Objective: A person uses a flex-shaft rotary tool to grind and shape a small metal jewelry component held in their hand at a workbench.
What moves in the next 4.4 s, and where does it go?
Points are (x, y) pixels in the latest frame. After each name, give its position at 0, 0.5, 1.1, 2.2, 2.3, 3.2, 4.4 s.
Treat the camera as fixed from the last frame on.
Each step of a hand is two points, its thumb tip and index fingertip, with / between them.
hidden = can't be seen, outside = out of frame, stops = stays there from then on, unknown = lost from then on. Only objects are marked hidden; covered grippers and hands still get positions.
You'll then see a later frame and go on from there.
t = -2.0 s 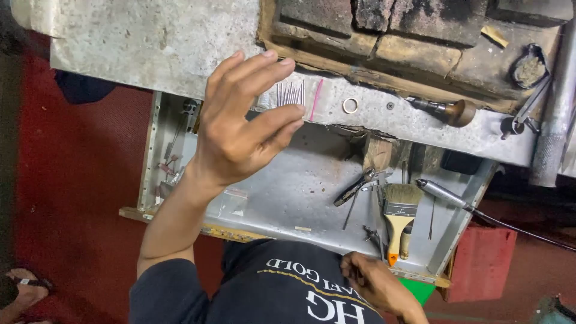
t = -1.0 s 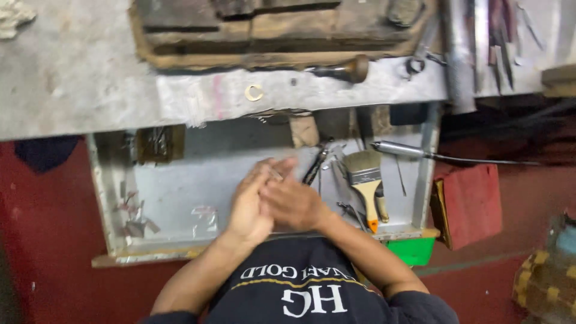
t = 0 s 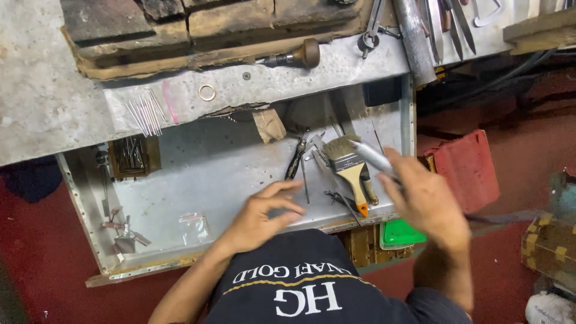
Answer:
silver flex-shaft rotary handpiece: (378, 161) (214, 171) (227, 174) (286, 204) (286, 205) (283, 186) (291, 177)
chuck key with dark handle: (344, 202) (337, 197) (329, 198) (340, 185) (341, 186) (335, 195) (315, 174)
left hand: (299, 215)/(306, 209) (257, 189)/(255, 182) (266, 187)/(267, 181) (306, 252)/(313, 250) (307, 250)/(313, 247) (319, 208)/(314, 212) (297, 197)/(299, 191)
right hand: (380, 180)/(380, 154) (346, 208)/(347, 212) (335, 205)/(343, 202) (337, 198)/(333, 184) (337, 201)/(333, 187) (346, 219)/(325, 182) (328, 169)/(332, 177)

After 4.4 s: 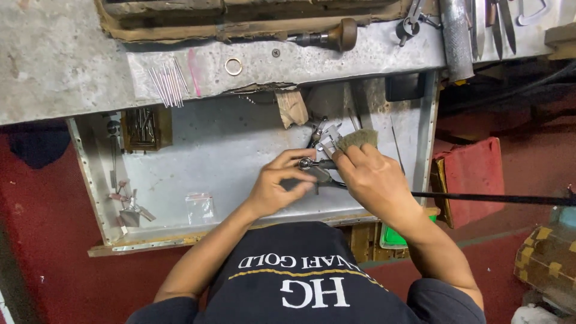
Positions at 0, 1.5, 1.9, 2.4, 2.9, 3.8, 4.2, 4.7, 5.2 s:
silver flex-shaft rotary handpiece: (306, 165) (291, 188) (291, 188) (378, 152) (293, 174) (306, 206) (303, 199) (297, 181) (295, 181)
chuck key with dark handle: (329, 165) (323, 175) (319, 190) (404, 166) (348, 185) (356, 195) (357, 195) (334, 191) (334, 192)
left hand: (312, 185)/(314, 180) (226, 165)/(230, 163) (245, 180)/(251, 181) (240, 175)/(244, 172) (325, 210)/(329, 202) (315, 253)/(319, 251) (317, 242)/(322, 243) (328, 210)/(328, 210) (328, 210)/(328, 209)
right hand: (346, 160)/(349, 168) (324, 184)/(331, 173) (319, 196)/(326, 187) (396, 176)/(420, 180) (331, 199)/(340, 188) (365, 203)/(362, 191) (358, 208)/(356, 187) (349, 208)/(336, 190) (340, 213)/(325, 198)

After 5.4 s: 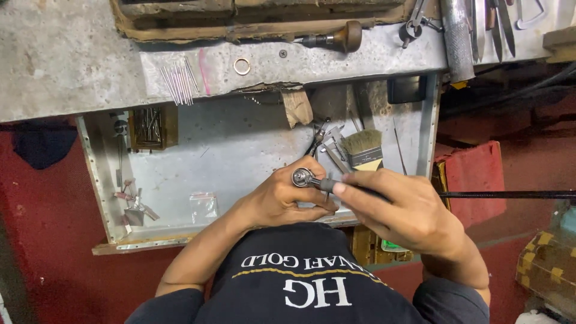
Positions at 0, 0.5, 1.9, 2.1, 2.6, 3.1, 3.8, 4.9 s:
silver flex-shaft rotary handpiece: (302, 177) (299, 176) (303, 177) (304, 173) (304, 174) (304, 176) (297, 197) (301, 220)
chuck key with dark handle: (340, 187) (333, 185) (325, 178) (325, 176) (326, 176) (326, 177) (342, 210) (366, 227)
left hand: (333, 209)/(334, 207) (329, 203)/(328, 203) (319, 202)/(321, 199) (303, 192)/(304, 193) (294, 173)/(295, 172) (294, 172)/(297, 172) (311, 224)/(328, 200) (322, 241)/(321, 215)
right hand: (344, 204)/(328, 188) (342, 202)/(328, 183) (337, 173)/(334, 171) (339, 173)/(337, 170) (340, 175)/(337, 168) (340, 178)/(336, 172) (367, 229)/(353, 215) (359, 231)/(371, 224)

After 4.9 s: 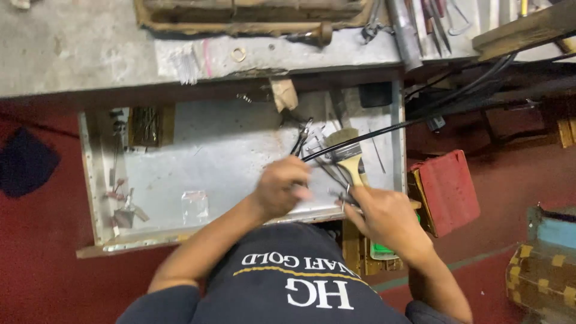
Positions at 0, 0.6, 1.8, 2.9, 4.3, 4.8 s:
silver flex-shaft rotary handpiece: (292, 176) (336, 183) outside (371, 142) (323, 124) (323, 123)
chuck key with dark handle: (351, 201) (365, 144) stops
gold ring: hidden hidden (259, 135) (235, 131) (267, 124) (271, 123)
thin steel burr bit: hidden (305, 150) hidden (339, 135) (282, 105) (284, 105)
left hand: (312, 201)/(310, 187) (311, 151)/(326, 155) (269, 125)/(266, 116) (253, 116)/(246, 109) (270, 113)/(264, 97) (275, 114)/(269, 104)
right hand: (345, 204)/(356, 197) (321, 191)/(353, 139) outside (361, 131)/(354, 134) (293, 116)/(304, 113) (296, 115)/(306, 111)

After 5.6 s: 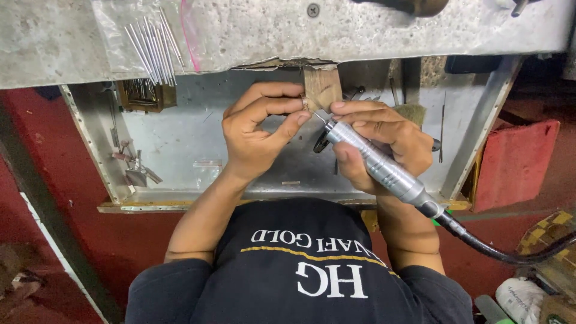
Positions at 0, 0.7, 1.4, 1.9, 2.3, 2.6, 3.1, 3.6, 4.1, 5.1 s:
silver flex-shaft rotary handpiece: (378, 164) (378, 164) (379, 161) (381, 161) (384, 161) (386, 159) stops
right hand: (333, 141)/(353, 129) (333, 142)/(353, 128) (331, 146)/(360, 132) (331, 147)/(361, 130) (328, 148)/(361, 131) (339, 144)/(365, 130) (334, 144)/(363, 132) (330, 139)/(364, 126) stops

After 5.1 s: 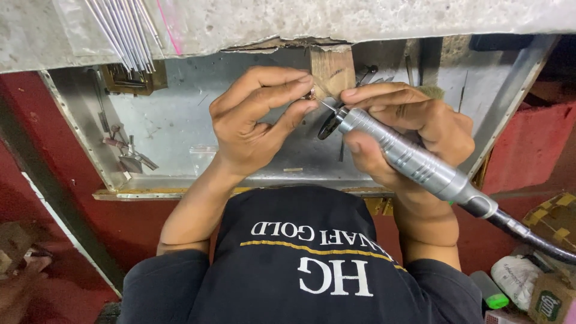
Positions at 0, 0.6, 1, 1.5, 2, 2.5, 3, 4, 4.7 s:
right hand: (346, 136)/(382, 122) (342, 139)/(384, 124) (352, 138)/(385, 123) (344, 137)/(386, 126) (355, 133)/(386, 121) (349, 140)/(382, 122) (341, 135)/(375, 111) (350, 137)/(384, 121) (344, 141)/(385, 124)

